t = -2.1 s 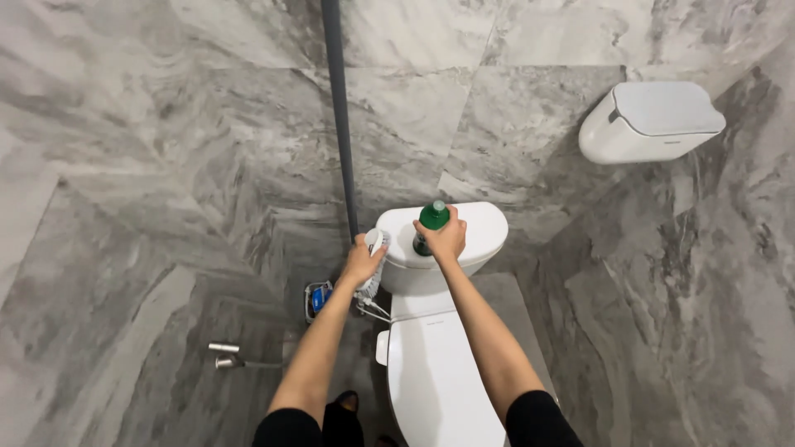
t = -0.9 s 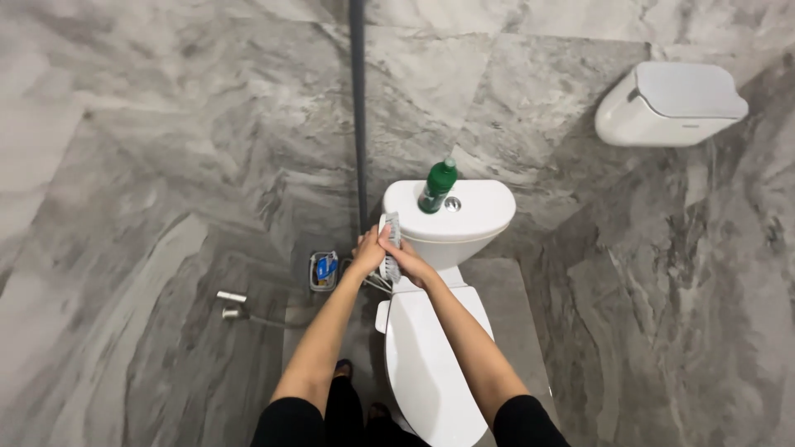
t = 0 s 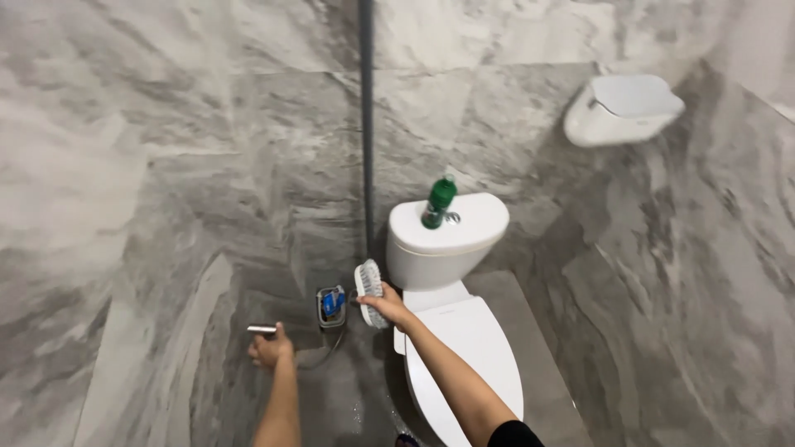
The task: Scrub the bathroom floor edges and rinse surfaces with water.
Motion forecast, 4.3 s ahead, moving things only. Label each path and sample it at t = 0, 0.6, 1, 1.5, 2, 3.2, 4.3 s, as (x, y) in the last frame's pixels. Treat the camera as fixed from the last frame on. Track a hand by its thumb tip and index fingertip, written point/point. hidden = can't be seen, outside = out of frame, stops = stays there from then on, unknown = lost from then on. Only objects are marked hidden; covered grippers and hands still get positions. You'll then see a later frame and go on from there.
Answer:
white scrub brush: (370, 293) (518, 324) outside outside outside outside outside
chrome bidet sprayer with hose: (262, 330) (499, 335) outside outside outside outside outside
left hand: (280, 315)/(256, 325) (480, 319)/(469, 323) outside outside outside outside outside
right hand: (358, 296)/(367, 282) (509, 317)/(504, 321) outside outside outside outside outside

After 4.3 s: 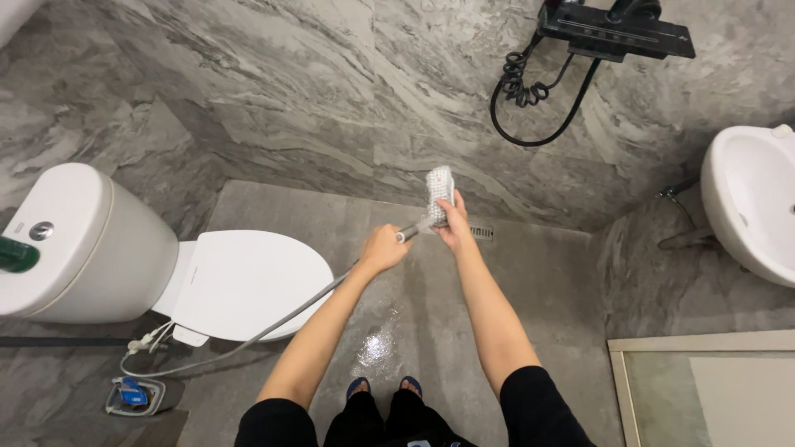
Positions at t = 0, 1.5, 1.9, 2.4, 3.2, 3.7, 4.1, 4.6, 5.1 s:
white scrub brush: (440, 196) (312, 207) (295, 198) (284, 175) (253, 158) (288, 167) (307, 172) stops
chrome bidet sprayer with hose: (406, 233) (114, 248) (93, 218) (102, 185) (68, 159) (93, 135) (107, 138) (109, 140) (116, 147)
left hand: (411, 241)/(408, 237) (118, 256)/(119, 258) (93, 226)/(95, 228) (101, 189)/(102, 193) (68, 166)/(69, 167) (92, 141)/(95, 144) (107, 146)/(108, 146) (108, 149)/(109, 149) (115, 155)/(116, 156)
right hand: (435, 199)/(449, 186) (306, 204)/(311, 194) (290, 193)/(297, 184) (276, 170)/(284, 163) (246, 155)/(255, 149) (282, 162)/(294, 158) (301, 167)/(312, 162) stops

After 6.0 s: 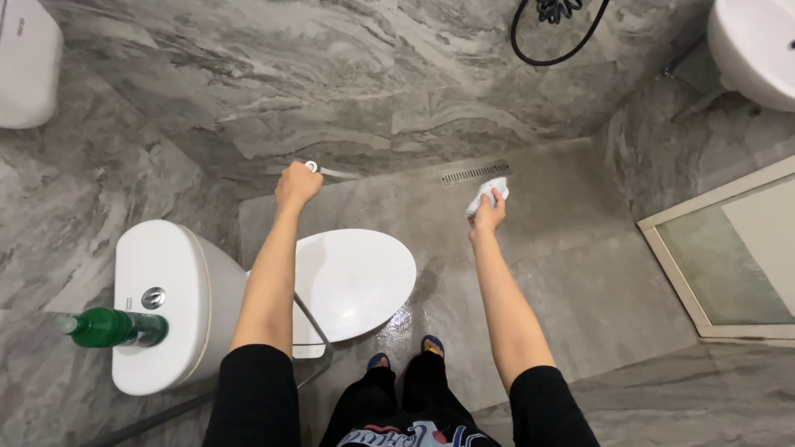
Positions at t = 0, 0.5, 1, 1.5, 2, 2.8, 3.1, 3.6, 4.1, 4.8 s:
white scrub brush: (487, 196) (477, 168) (496, 155) (531, 183) (570, 227) (562, 207) (560, 201) (501, 171) (439, 141) (428, 121)
chrome bidet sprayer with hose: (311, 168) (318, 169) (377, 167) (420, 174) (479, 205) (460, 190) (460, 188) (348, 156) (274, 179) (289, 163)
left hand: (313, 176)/(310, 175) (319, 177)/(313, 176) (379, 174)/(372, 176) (419, 180)/(414, 181) (473, 209)/(469, 209) (458, 193)/(452, 193) (457, 194)/(453, 195) (349, 164)/(344, 164) (281, 186)/(270, 189) (292, 169)/(288, 173)
right hand: (482, 193)/(492, 187) (471, 166)/(479, 159) (492, 152)/(499, 146) (527, 178)/(536, 173) (568, 221)/(581, 220) (560, 202)/(571, 199) (555, 196)/(568, 192) (495, 169)/(504, 162) (434, 141)/(439, 133) (422, 121)/(426, 112)

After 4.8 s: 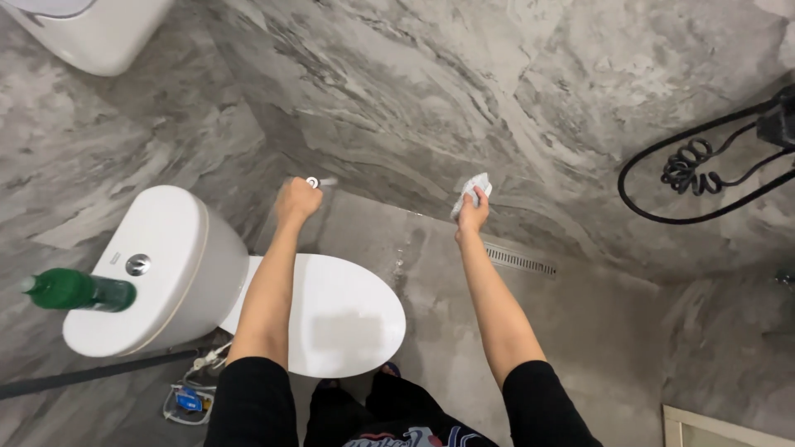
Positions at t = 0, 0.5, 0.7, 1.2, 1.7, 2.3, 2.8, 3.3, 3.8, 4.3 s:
white scrub brush: (472, 195) (493, 199) (499, 202) (509, 219) (544, 266) (613, 370) (624, 428) (621, 429) (632, 436) (617, 436)
chrome bidet sprayer with hose: (312, 183) (344, 172) (349, 162) (356, 153) (413, 200) (495, 276) (538, 316) (549, 328) (545, 328) (520, 329)
left hand: (311, 190)/(308, 191) (345, 179)/(342, 180) (351, 171)/(348, 172) (354, 159)/(351, 158) (409, 205)/(406, 206) (490, 283)/(484, 279) (535, 324)/(529, 319) (543, 335)/(537, 330) (539, 332)/(534, 330) (514, 332)/(510, 326)
right hand: (466, 193)/(475, 185) (486, 197)/(496, 191) (493, 199)/(504, 194) (502, 215)/(516, 211) (538, 262)/(553, 261) (607, 361)/(625, 366) (621, 419)/(638, 428) (616, 421)/(632, 430) (628, 426)/(646, 437) (614, 425)/(633, 434)

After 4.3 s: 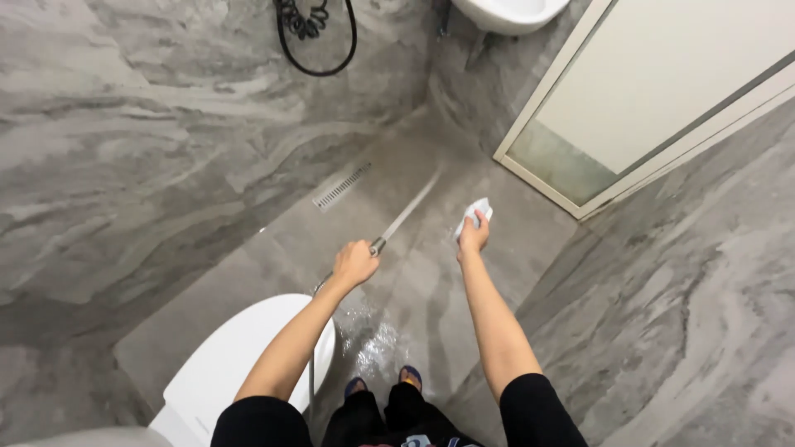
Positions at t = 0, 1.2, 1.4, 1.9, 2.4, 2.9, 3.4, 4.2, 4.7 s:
white scrub brush: (473, 217) (479, 224) (479, 224) (480, 227) stops
chrome bidet sprayer with hose: (376, 246) (377, 238) (369, 232) (401, 250) (384, 268) (404, 249) (405, 231) (403, 236) (406, 261)
left hand: (376, 252)/(371, 252) (379, 246)/(374, 247) (373, 239)/(368, 241) (399, 258)/(396, 259) (381, 273)/(374, 275) (399, 256)/(396, 258) (402, 240)/(398, 239) (399, 246)/(397, 245) (402, 271)/(398, 270)
right hand: (467, 215)/(475, 206) (471, 223)/(480, 215) (471, 223)/(481, 215) (473, 226)/(482, 219) stops

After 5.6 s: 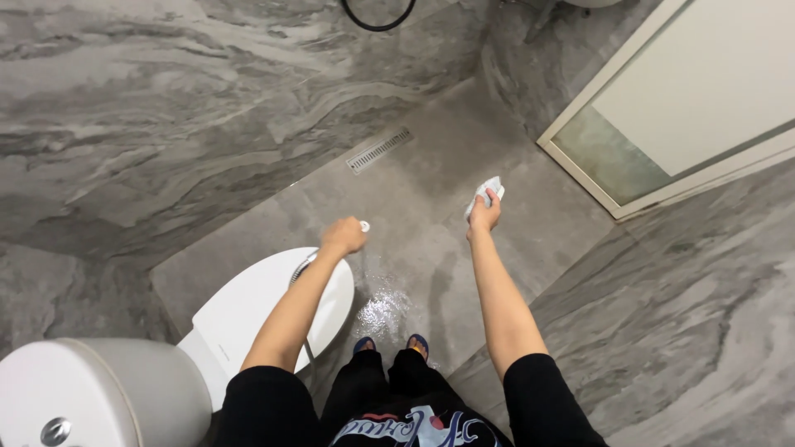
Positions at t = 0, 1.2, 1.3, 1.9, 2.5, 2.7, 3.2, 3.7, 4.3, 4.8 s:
white scrub brush: (484, 196) (282, 190) (285, 189) (302, 199) (244, 206) (227, 197) (215, 188) (211, 180) (222, 190) (234, 183)
chrome bidet sprayer with hose: (364, 226) (107, 322) (112, 313) (53, 347) (21, 376) (13, 376) (42, 375) (21, 360) (28, 359) (52, 335)
left hand: (360, 234)/(357, 233) (115, 328)/(113, 333) (117, 320)/(114, 324) (58, 353)/(59, 354) (28, 382)/(30, 382) (23, 381)/(25, 382) (49, 375)/(49, 381) (29, 360)/(32, 365) (38, 362)/(55, 365) (64, 328)/(70, 334)
right hand: (478, 194)/(487, 187) (277, 196)/(278, 182) (280, 195)/(281, 182) (294, 203)/(298, 189) (237, 212)/(238, 198) (222, 206)/(222, 194) (209, 195)/(209, 183) (207, 189)/(208, 176) (215, 197)/(218, 185) (227, 190)/(229, 179)

